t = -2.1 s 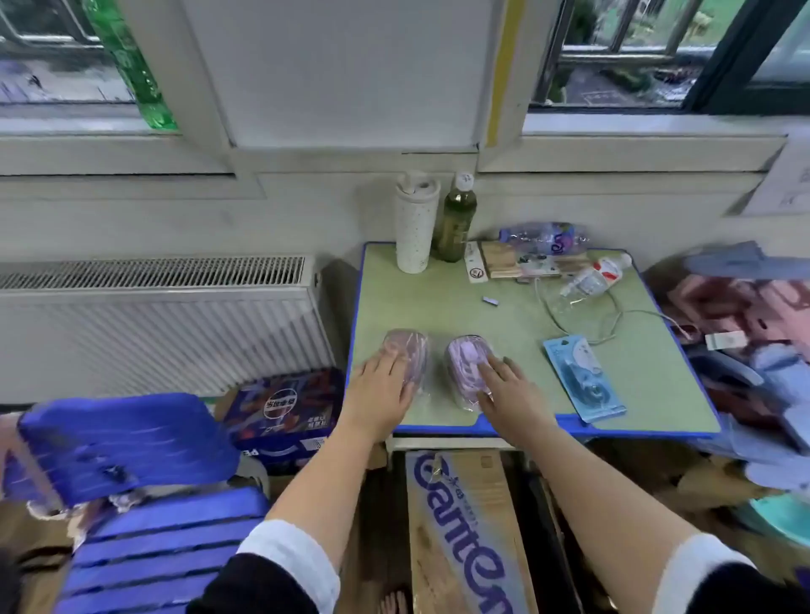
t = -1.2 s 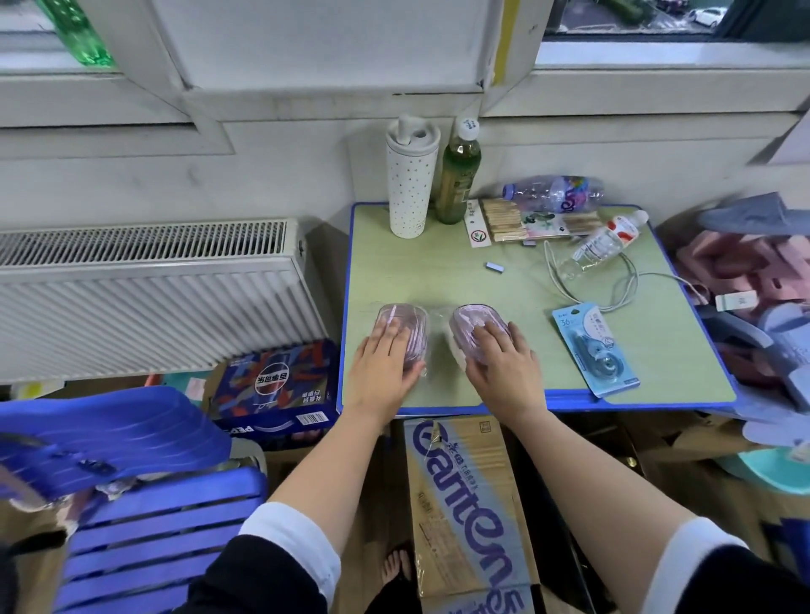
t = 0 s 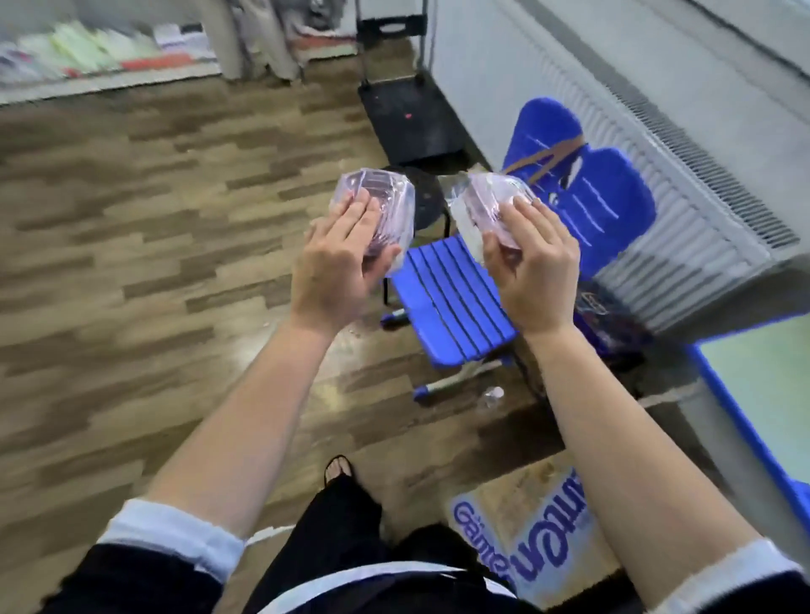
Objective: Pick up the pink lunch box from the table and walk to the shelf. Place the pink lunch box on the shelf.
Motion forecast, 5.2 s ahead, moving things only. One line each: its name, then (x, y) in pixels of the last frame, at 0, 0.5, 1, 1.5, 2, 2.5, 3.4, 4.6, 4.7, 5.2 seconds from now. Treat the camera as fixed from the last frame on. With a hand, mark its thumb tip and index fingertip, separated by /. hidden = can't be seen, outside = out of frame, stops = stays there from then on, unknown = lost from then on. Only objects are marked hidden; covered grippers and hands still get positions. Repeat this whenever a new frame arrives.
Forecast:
pink lunch box in plastic wrap: (375, 215) outside outside outside outside outside outside outside outside outside
pink lunch box in plastic wrap: (495, 211) (135, 137) outside outside outside outside outside outside outside outside
left hand: (389, 243)/(368, 205) (15, 198)/outside outside outside outside outside outside outside outside outside
right hand: (492, 234)/(504, 211) (124, 153)/(135, 128) outside outside outside outside outside outside outside outside

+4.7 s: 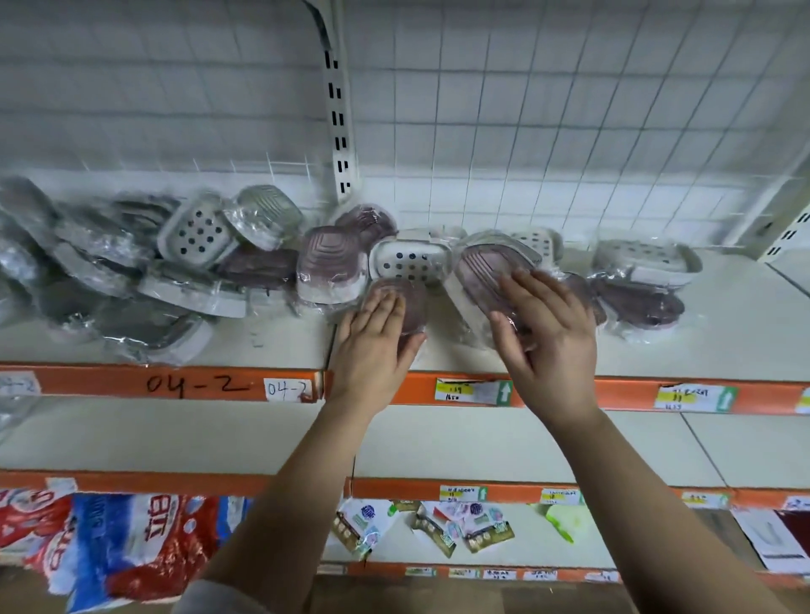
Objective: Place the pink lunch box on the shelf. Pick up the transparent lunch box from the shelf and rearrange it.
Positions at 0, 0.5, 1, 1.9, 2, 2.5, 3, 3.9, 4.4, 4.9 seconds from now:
pink lunch box in plastic wrap: (396, 310) (379, 324) stops
pink lunch box in plastic wrap: (496, 285) (417, 291) (431, 286) (421, 294) stops
transparent lunch box with white base: (194, 289) (194, 289) (194, 289) (180, 288) (173, 288) (184, 294) (210, 295) (310, 344) (631, 563) (663, 514)
transparent lunch box with white base: (153, 332) (153, 332) (153, 332) (153, 332) (153, 332) (150, 328) (170, 321) (191, 332) (467, 533) (564, 506)
left hand: (420, 329)/(397, 299) (359, 345)/(345, 324) (283, 351)/(267, 328) (101, 329)/(113, 304) (102, 329)/(114, 304) (116, 337)/(122, 306) (157, 343)/(162, 310) (170, 354)/(169, 310) (461, 579)/(444, 503) (566, 529)/(542, 483)
right hand: (500, 308)/(505, 283) (415, 319)/(423, 292) (362, 307)/(363, 283) (192, 301)/(211, 283) (187, 294)/(201, 286) (191, 290)/(203, 280) (201, 301)/(234, 285) (299, 370)/(327, 346) outside/(682, 589) (683, 543)/(692, 523)

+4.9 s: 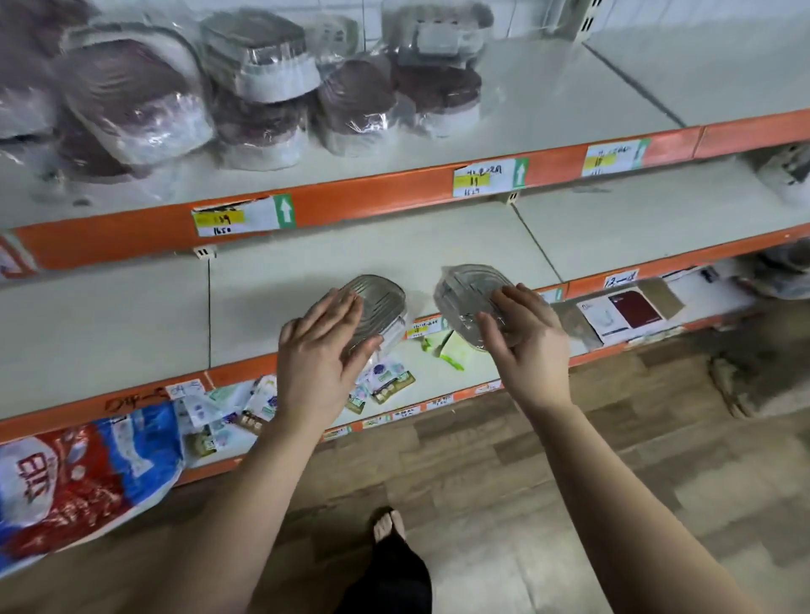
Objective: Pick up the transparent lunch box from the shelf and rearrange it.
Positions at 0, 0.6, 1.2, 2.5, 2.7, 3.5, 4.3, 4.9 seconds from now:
transparent lunch box with white base: (475, 301) (500, 271) (485, 222) stops
transparent lunch box with white base: (371, 314) (427, 284) (447, 270) (447, 228) stops
left hand: (375, 334)/(357, 303) (438, 288)/(421, 276) (461, 273)/(440, 264) (476, 292)/(459, 284) (443, 278)/(419, 276) outside outside outside
right hand: (484, 317)/(496, 300) (502, 278)/(506, 270) (484, 233)/(485, 227) (513, 286)/(507, 269) (484, 267)/(472, 253) outside outside outside

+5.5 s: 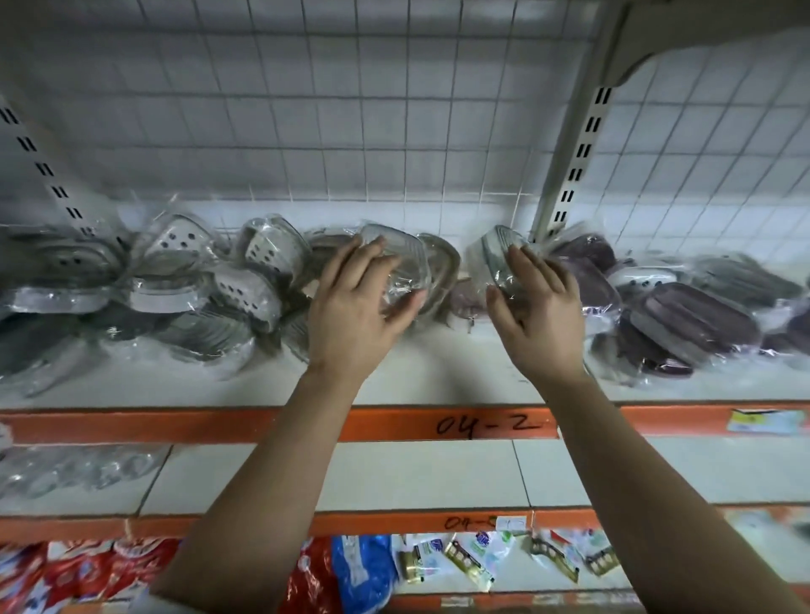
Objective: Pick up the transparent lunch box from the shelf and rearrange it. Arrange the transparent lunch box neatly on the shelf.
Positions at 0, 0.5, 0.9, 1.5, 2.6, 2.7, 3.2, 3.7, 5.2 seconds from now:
transparent lunch box with white base: (501, 263) (744, 356) outside outside outside outside outside stops
transparent lunch box with white base: (392, 266) (606, 331) outside outside (803, 483) (797, 481) (765, 458) stops
left hand: (416, 284)/(390, 260) (637, 375)/(599, 345) outside outside outside outside/(806, 484) outside/(781, 469) outside (410, 447)/(366, 413)
right hand: (492, 289)/(510, 256) (726, 396)/(748, 352) outside outside outside outside outside outside (481, 384)/(469, 347)

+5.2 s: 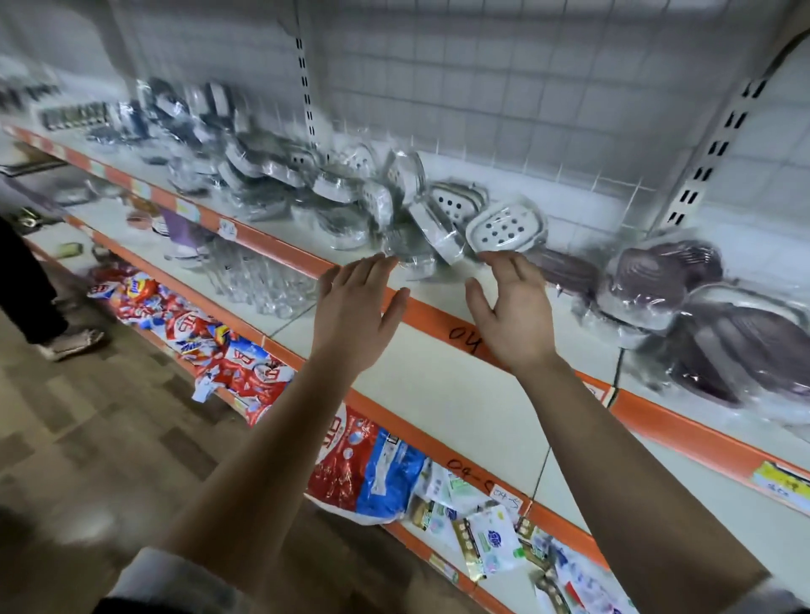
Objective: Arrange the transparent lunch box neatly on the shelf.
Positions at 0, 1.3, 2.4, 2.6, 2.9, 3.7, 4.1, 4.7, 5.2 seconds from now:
transparent lunch box with white base: (438, 232) (408, 228) (538, 328) (640, 441) outside outside outside outside outside
transparent lunch box with white base: (408, 249) (384, 245) (470, 285) (535, 347) (678, 541) outside outside outside outside
left hand: (400, 288)/(388, 263) (378, 242)/(386, 232) (464, 309)/(478, 277) (532, 385)/(546, 342) outside/(686, 539) outside outside outside outside
right hand: (474, 282)/(482, 258) (425, 239)/(443, 244) (546, 352)/(578, 353) (638, 468)/(684, 467) outside outside outside outside outside

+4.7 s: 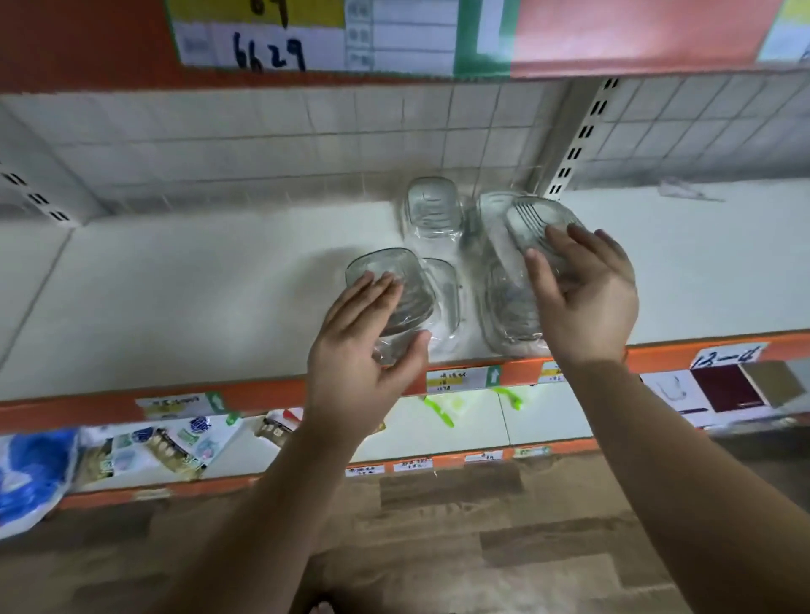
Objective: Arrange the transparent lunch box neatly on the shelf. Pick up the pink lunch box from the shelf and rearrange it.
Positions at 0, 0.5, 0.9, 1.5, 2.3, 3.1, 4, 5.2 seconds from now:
transparent lunch box with white base: (538, 241) (511, 215) (515, 212) (515, 212) (515, 212) hidden hidden hidden
transparent lunch box with white base: (392, 297) (404, 280) (423, 225) (437, 205) (437, 205) hidden hidden hidden
left hand: (422, 330)/(395, 287) (430, 312)/(412, 270) (444, 238)/(427, 211) (443, 256)/(430, 219) unknown
right hand: (534, 251)/(551, 229) (499, 230)/(514, 206) (503, 277)/(506, 256) (507, 304)/(507, 285) outside/(81, 353) unknown

